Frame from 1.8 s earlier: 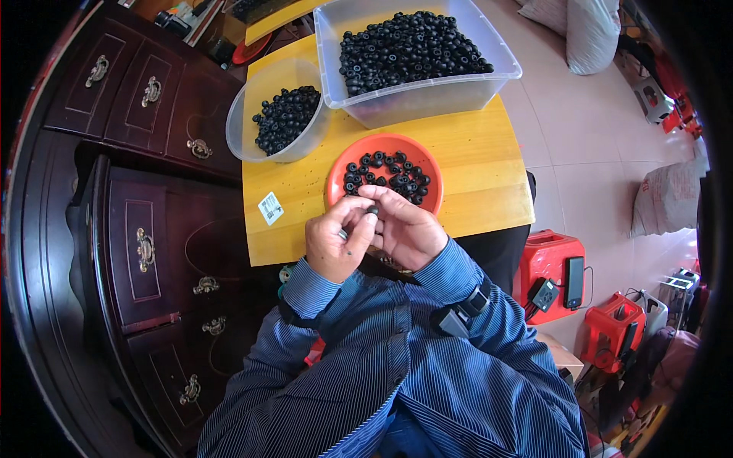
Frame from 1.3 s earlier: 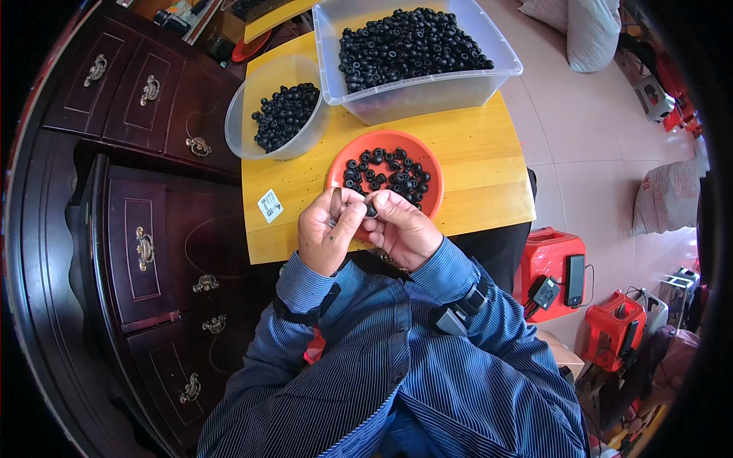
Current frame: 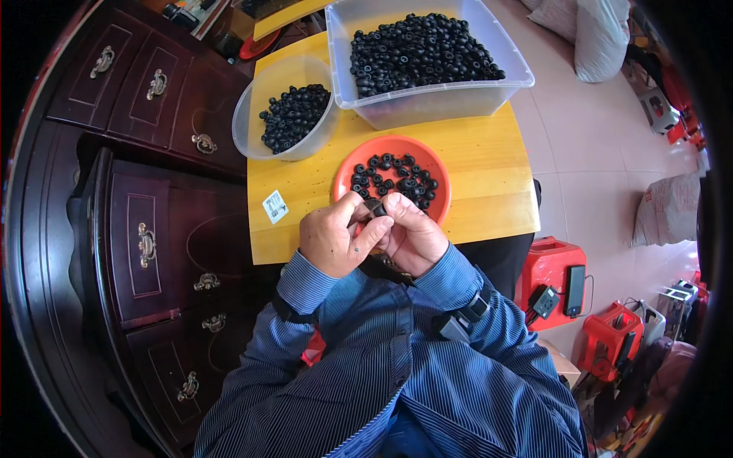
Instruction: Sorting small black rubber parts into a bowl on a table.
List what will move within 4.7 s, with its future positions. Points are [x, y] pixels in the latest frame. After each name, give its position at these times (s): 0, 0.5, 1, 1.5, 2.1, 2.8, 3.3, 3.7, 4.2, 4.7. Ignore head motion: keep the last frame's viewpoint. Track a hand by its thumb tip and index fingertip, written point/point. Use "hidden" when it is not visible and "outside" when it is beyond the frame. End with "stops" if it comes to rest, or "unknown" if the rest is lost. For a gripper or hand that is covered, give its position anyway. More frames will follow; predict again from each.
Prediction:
small metal trimming blade: [371, 214] [374, 210] [372, 216] [257, 117] [332, 201] [331, 200] [336, 202] [341, 201] [340, 200] [324, 198]
left hand: [386, 218]/[364, 216] [391, 219]/[366, 221] [384, 216]/[370, 205] [279, 123]/[263, 111] [343, 211]/[331, 216] [342, 211]/[326, 221] [348, 212]/[334, 218] [351, 211]/[337, 216] [351, 210]/[338, 217] [341, 206]/[326, 196]
right hand: [391, 195]/[387, 202] [394, 198]/[389, 204] [392, 199]/[387, 206] [402, 200]/[408, 178] [369, 195]/[384, 154] [372, 185]/[384, 166] [372, 185]/[387, 168] [375, 184]/[392, 170] [377, 174]/[390, 168] [426, 150]/[402, 152]

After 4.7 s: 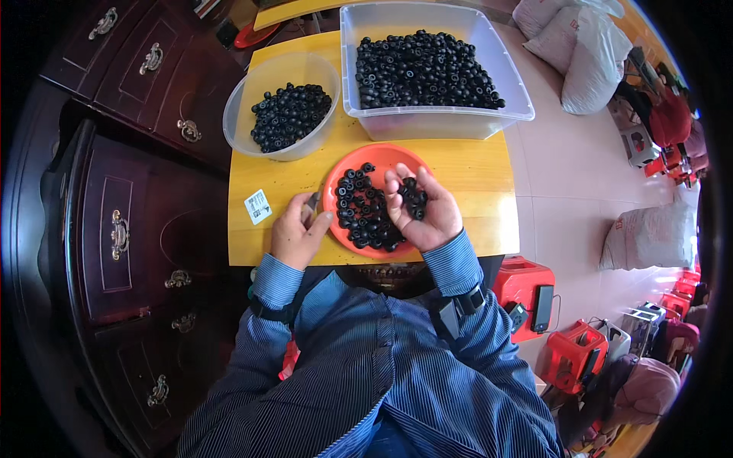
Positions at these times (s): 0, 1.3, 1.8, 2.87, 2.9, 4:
small metal trimming blade: [313, 202] [357, 234] [368, 231] [340, 223] [342, 223] [344, 253]
handful of black rubber parts: [412, 198] [407, 244] [424, 244] [370, 249] [372, 249] [402, 268]
small black rubber ring: hidden [389, 216] [404, 216] [346, 225] [348, 224] [382, 237]
left hand: [329, 212]/[314, 199] [387, 220]/[390, 204] [399, 223]/[400, 202] [358, 236]/[331, 228] [359, 236]/[332, 229] [378, 243]/[381, 223]
right hand: [423, 166]/[400, 165] [403, 202]/[383, 208] [420, 201]/[406, 211] [356, 214]/[350, 215] [358, 214]/[351, 216] [394, 223]/[387, 229]

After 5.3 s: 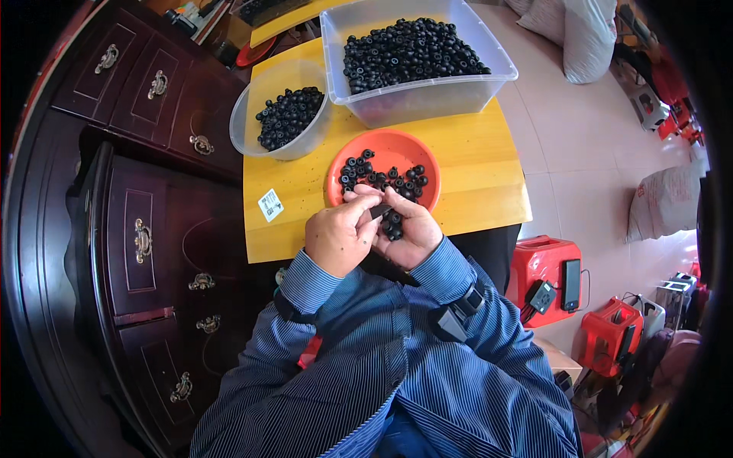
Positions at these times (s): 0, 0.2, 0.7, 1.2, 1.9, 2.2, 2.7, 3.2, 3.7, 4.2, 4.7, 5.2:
small metal trimming blade: [378, 211] [376, 214] [367, 222] [339, 243] [364, 215] [365, 217] [363, 215] [368, 219] [357, 221] [338, 212] [278, 132] [389, 229]
handful of black rubber parts: [392, 224] [390, 230] [389, 235] [397, 241] [400, 242] [401, 243] [400, 244] [399, 245] [395, 244] [396, 247] [393, 233] [397, 225]
small black rubber ring: hidden hidden [364, 211] [367, 213] [372, 218] [372, 220] [372, 220] [372, 221] [366, 219] [370, 225] hidden hidden
left hand: [374, 216]/[376, 194] [370, 222]/[372, 204] [353, 218]/[356, 201] [363, 220]/[362, 201] [381, 230]/[355, 219] [382, 231]/[357, 221] [380, 228]/[353, 223] [379, 231]/[355, 222] [371, 224]/[362, 211] [366, 221]/[366, 218] [298, 142]/[278, 128] [389, 239]/[383, 218]
right hand: [391, 187]/[358, 187] [386, 192]/[357, 193] [378, 199]/[369, 212] [379, 210]/[368, 201] [386, 207]/[369, 204] [387, 209]/[370, 208] [384, 209]/[370, 207] [382, 210]/[368, 208] [378, 210]/[372, 210] [378, 215]/[376, 216] [387, 200]/[370, 204] [391, 190]/[366, 190]

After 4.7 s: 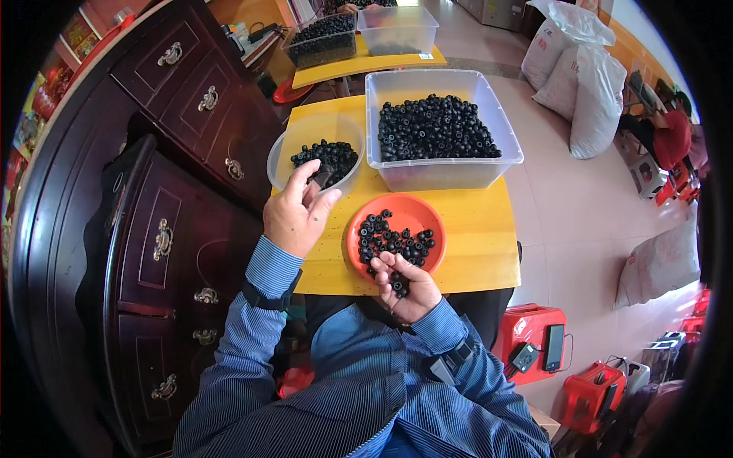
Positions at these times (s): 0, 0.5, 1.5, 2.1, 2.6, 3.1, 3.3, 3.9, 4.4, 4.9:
small metal trimming blade: [320, 179] [396, 280] [367, 274] [355, 281] [373, 268] [377, 269] [378, 270] [376, 268] [373, 268] [317, 174]
left hand: [335, 191]/[320, 175] [395, 289]/[393, 270] [379, 273]/[376, 259] [378, 270]/[372, 256] [383, 277]/[361, 272] [391, 281]/[368, 275] [390, 282]/[368, 275] [390, 279]/[366, 275] [387, 276]/[376, 260] [327, 184]/[313, 172]
right hand: [398, 255]/[383, 256] [403, 247]/[381, 244] [402, 248]/[377, 242] [387, 258]/[372, 257] [393, 262]/[385, 260] [392, 266]/[385, 264] [392, 264]/[385, 264] [392, 264]/[386, 262] [394, 257]/[390, 258] [412, 245]/[391, 247]

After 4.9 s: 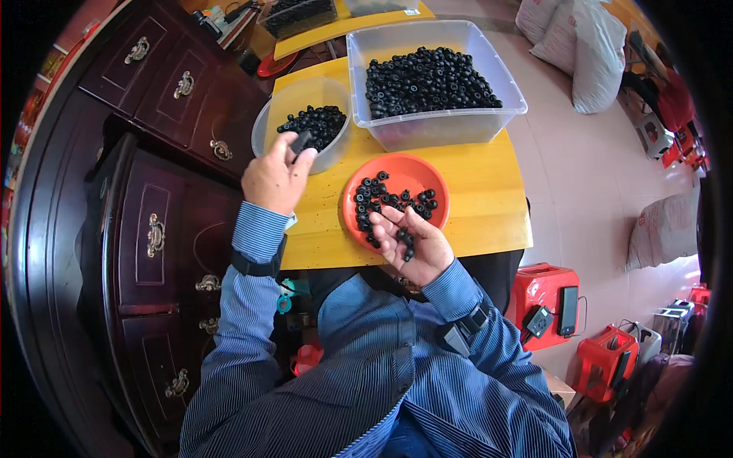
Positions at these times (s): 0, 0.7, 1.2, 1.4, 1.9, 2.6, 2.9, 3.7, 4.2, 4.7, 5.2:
small metal trimming blade: [300, 142] [384, 230] [351, 243] [344, 225] [374, 230] [377, 230] [373, 228] [339, 186] [389, 240] [369, 235] [372, 223]
handful of black rubber parts: [405, 243] [398, 249] [400, 254] [402, 259] [402, 255] [401, 255] [403, 256] [393, 246] [399, 249] hidden hidden
left hand: [312, 151]/[296, 141] [383, 241]/[383, 222] [375, 239]/[376, 226] [373, 230]/[375, 225] [385, 243]/[367, 232] [389, 239]/[363, 242] [386, 237]/[366, 237] [348, 199]/[339, 178] [386, 249]/[387, 230] [384, 234]/[384, 211] [391, 241]/[358, 238]
right hand: [412, 208]/[388, 212] [401, 214]/[372, 214] [388, 225]/[380, 230] [387, 226]/[379, 229] [391, 222]/[384, 225] [393, 222]/[389, 225] [395, 221]/[389, 223] [404, 208]/[376, 210] [406, 205]/[372, 207] [396, 216]/[382, 218] [393, 218]/[383, 218]

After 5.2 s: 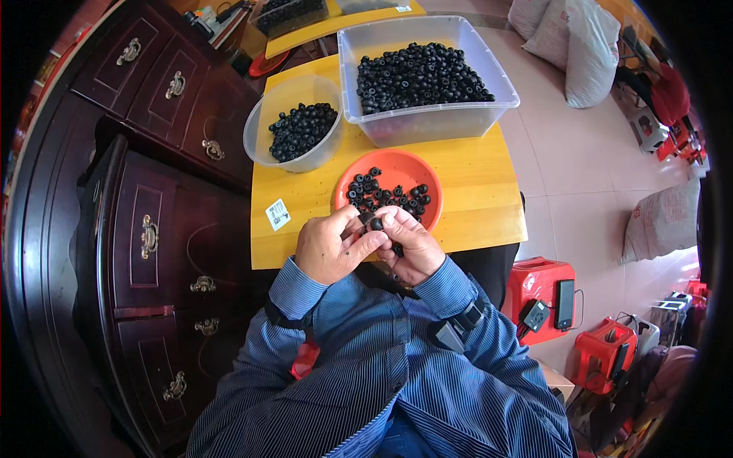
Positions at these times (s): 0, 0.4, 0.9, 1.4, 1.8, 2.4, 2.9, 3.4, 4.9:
small metal trimming blade: [366, 220] [369, 225] [374, 232] [354, 239] [306, 148] [384, 234] [353, 248] [365, 232] [376, 230]
small black rubber ring: [397, 250] hidden hidden hidden [397, 249] [388, 235] [380, 222] [381, 225] [380, 235]
left hand: [386, 237]/[353, 235] [387, 243]/[355, 239] [386, 244]/[357, 244] [382, 238]/[372, 219] [317, 162]/[301, 145] [385, 243]/[382, 223] [376, 231]/[377, 209] [375, 230]/[358, 227] [392, 246]/[360, 237]
right hand: [388, 214]/[378, 214] [388, 224]/[379, 222] [386, 223]/[378, 221] [387, 221]/[381, 222] [398, 211]/[377, 217] [411, 203]/[374, 206] [390, 217]/[377, 216] [392, 217]/[376, 221] [390, 222]/[383, 233]

